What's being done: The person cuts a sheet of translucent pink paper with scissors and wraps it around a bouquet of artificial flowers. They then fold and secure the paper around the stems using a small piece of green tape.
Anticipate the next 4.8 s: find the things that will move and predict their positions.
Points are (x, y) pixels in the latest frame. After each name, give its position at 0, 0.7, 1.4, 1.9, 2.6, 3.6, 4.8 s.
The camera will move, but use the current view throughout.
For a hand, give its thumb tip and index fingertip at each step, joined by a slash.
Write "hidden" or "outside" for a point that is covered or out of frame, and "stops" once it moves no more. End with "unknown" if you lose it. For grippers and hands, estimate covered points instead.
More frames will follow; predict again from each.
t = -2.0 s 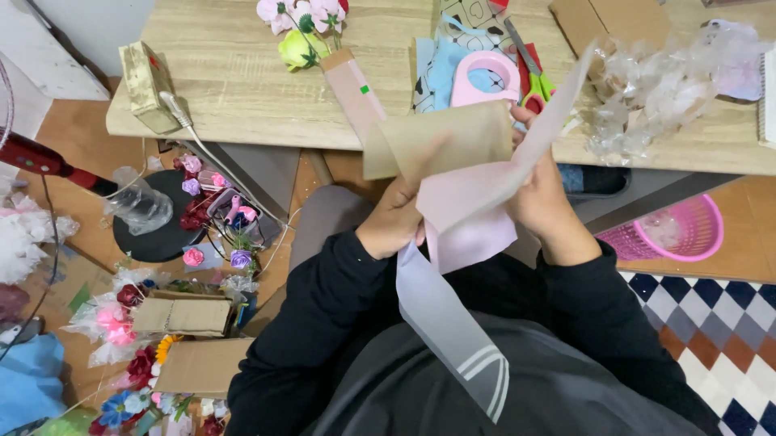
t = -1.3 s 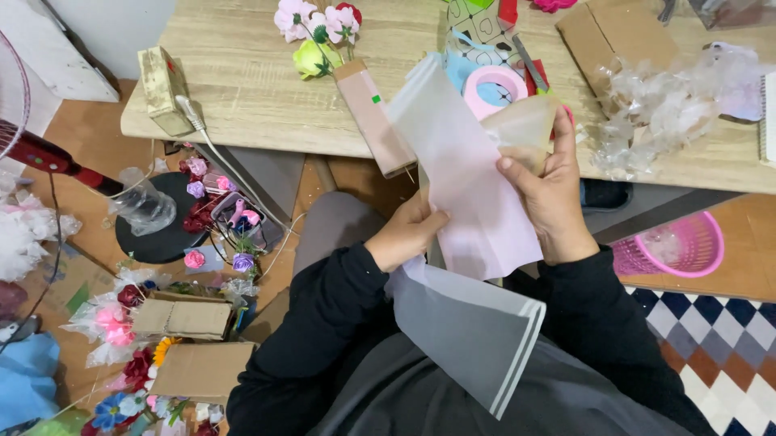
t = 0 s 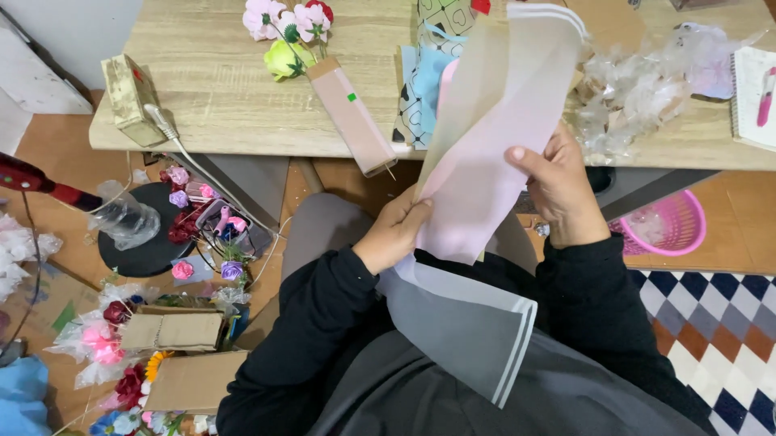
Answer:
translucent beige paper sheet: (467, 91) (419, 110) (458, 175) (526, 45) hidden (414, 62) (414, 62)
translucent pink paper sheet: (503, 133) (484, 114) (381, 73) (495, 31) (438, 19) (426, 68) (426, 68)
translucent lavender paper sheet: (461, 321) (462, 313) (389, 233) (428, 48) (454, 107) (449, 69) (513, 76)
pink tape dispenser: (447, 82) (447, 82) (447, 82) (489, 35) (519, 2) hidden (464, 88)
left hand: (428, 194)/(448, 183) (443, 199)/(436, 186) (341, 133)/(346, 140) (400, 60)/(380, 78) (408, 89)/(400, 83) (365, 25)/(391, 42) (468, 145)/(452, 119)
right hand: (507, 147)/(521, 119) (493, 153)/(519, 131) (495, 117)/(518, 83) (471, 143)/(489, 79) (522, 70)/(532, 44) (485, 123)/(493, 97) (523, 120)/(521, 121)

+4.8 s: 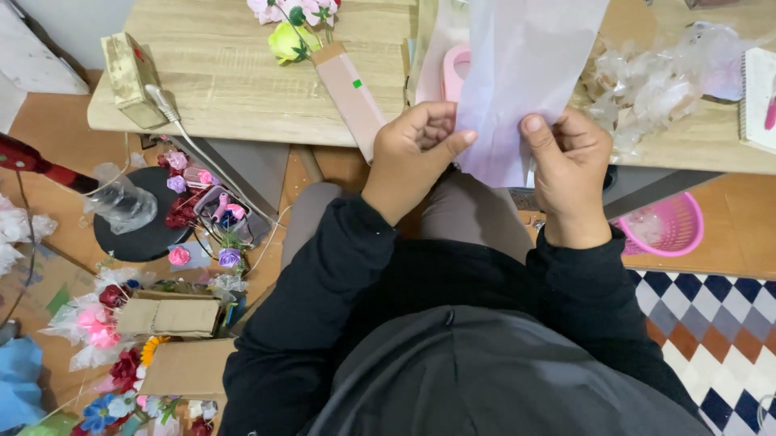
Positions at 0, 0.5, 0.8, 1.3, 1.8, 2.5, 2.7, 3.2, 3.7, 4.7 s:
translucent lavender paper sheet: (524, 67) (495, 69) (483, 120) (463, 111) (454, 139) (416, 133) (427, 142) (437, 142) (439, 139) (432, 126)
left hand: (475, 137)/(460, 110) (419, 122)/(417, 116) (465, 174)/(462, 153) (448, 146)/(450, 154) (474, 158)/(462, 174) (463, 178)/(460, 184) (470, 181)/(451, 218) (454, 173)/(442, 216) (458, 173)/(436, 211) (438, 154)/(441, 199)
right hand: (531, 113)/(529, 113) (535, 108)/(536, 110) (546, 100)/(539, 105) (499, 161)/(520, 137) (484, 155)/(485, 155) (514, 182)/(515, 152) (485, 177)/(497, 164) (474, 177)/(493, 145) (483, 163)/(484, 160) (482, 181)/(503, 193)

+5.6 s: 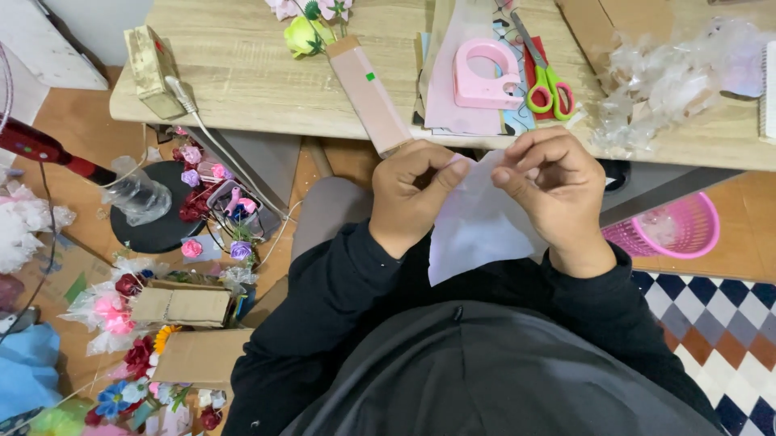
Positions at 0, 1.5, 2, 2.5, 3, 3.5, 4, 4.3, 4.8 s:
translucent lavender paper sheet: (479, 224) (343, 60) (335, 53) (392, 66) (495, 57) (456, 23) (440, 31) (444, 31) (447, 42)
pink tape dispenser: (487, 75) (487, 75) (487, 75) (487, 75) (487, 75) (487, 75) (497, 43) outside (491, 10)
left hand: (469, 162)/(465, 171) (234, 118)/(245, 81) (239, 127)/(240, 92) (285, 131)/(277, 139) (387, 105)/(377, 107) (485, 147)/(457, 91) (471, 151)/(449, 97) (468, 156)/(457, 103) (467, 156)/(461, 106)
right hand: (495, 165)/(524, 166) (734, 56)/(762, 61) (687, 79)/(687, 58) (722, 63)/(728, 42) (529, 66)/(533, 79) (490, 37)/(498, 43) (494, 112)/(490, 96) (525, 60)/(525, 14) (492, 75)/(492, 45)

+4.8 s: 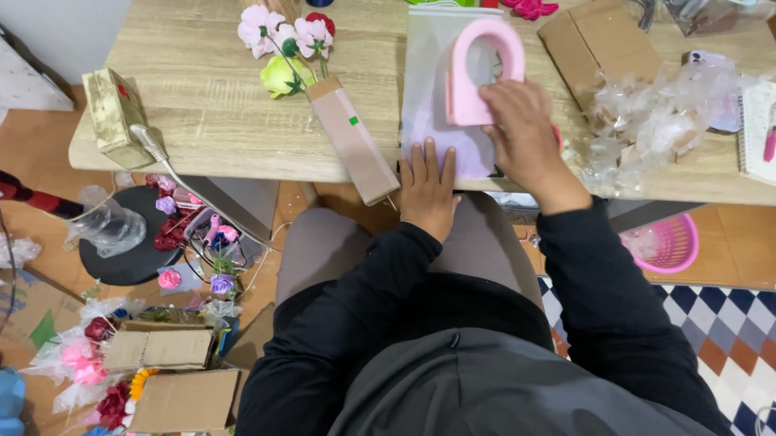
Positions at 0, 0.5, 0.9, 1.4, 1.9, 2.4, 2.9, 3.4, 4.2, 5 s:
translucent lavender paper sheet: (436, 94) (444, 163) stops
pink tape dispenser: (484, 73) (470, 111) (479, 131) stops
artificial flower bouquet in cardboard holder: (339, 116) (339, 116) (344, 112) (449, 125) (383, 106) (332, 118) (375, 123) (362, 123) (383, 138) (381, 133)
left hand: (458, 195)/(451, 148) (403, 154)/(361, 110) (382, 183)/(328, 128) (493, 250)/(384, 204) (425, 205)/(362, 146) (397, 215)/(314, 167) (430, 229)/(349, 176) (425, 231)/(337, 180) (441, 247)/(350, 201) (454, 249)/(358, 196)
right hand: (482, 123)/(482, 94) (475, 145)/(464, 121) (467, 147)/(465, 116) (464, 201)/(487, 147) (476, 226)/(485, 177) (441, 275)/(440, 268) (440, 266)/(476, 228) (444, 274)/(440, 264) (446, 247)/(452, 246) (456, 248)/(470, 244)

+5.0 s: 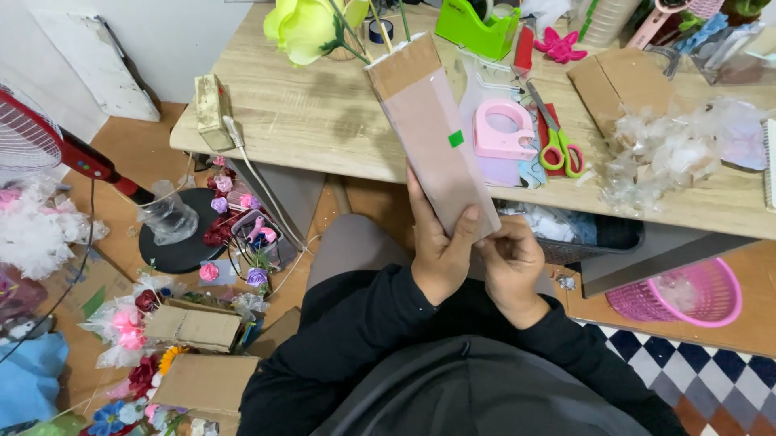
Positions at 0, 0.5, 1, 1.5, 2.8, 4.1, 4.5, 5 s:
artificial flower bouquet in cardboard holder: (424, 119) (436, 123) (440, 126) (453, 137) (445, 111) (453, 115) (439, 114) (452, 115)
left hand: (476, 210)/(401, 163) (485, 218)/(412, 169) (482, 226)/(414, 180) (488, 234)/(424, 183) (465, 213)/(416, 158) (470, 211)/(425, 157) (444, 207)/(410, 157) (468, 226)/(416, 157)
right hand: (479, 234)/(492, 230) (483, 229)/(509, 206) (489, 224)/(511, 209) (488, 229)/(511, 217) unknown

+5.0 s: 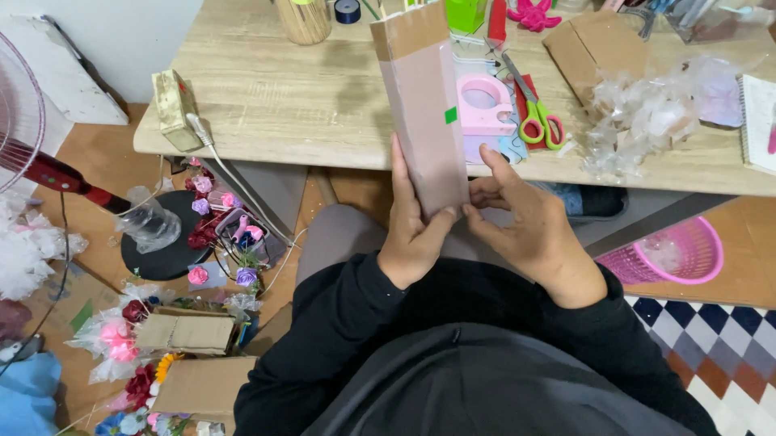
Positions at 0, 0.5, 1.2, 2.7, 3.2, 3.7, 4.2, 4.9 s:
artificial flower bouquet in cardboard holder: (421, 91) (400, 92) (408, 93) (433, 115) (441, 134) (444, 135) (450, 142) (448, 151)
left hand: (448, 206)/(387, 139) (451, 210)/(383, 139) (457, 211)/(390, 143) (455, 193)/(399, 135) (455, 194)/(404, 135) (459, 198)/(409, 138) (465, 205)/(418, 149) (456, 211)/(411, 154)
right hand: (470, 211)/(485, 147) (461, 198)/(462, 182) (469, 182)/(474, 180) (480, 159)/(478, 151) (475, 159)/(480, 142) (478, 166)/(481, 147) (479, 156)/(480, 149) (505, 145)/(502, 149)

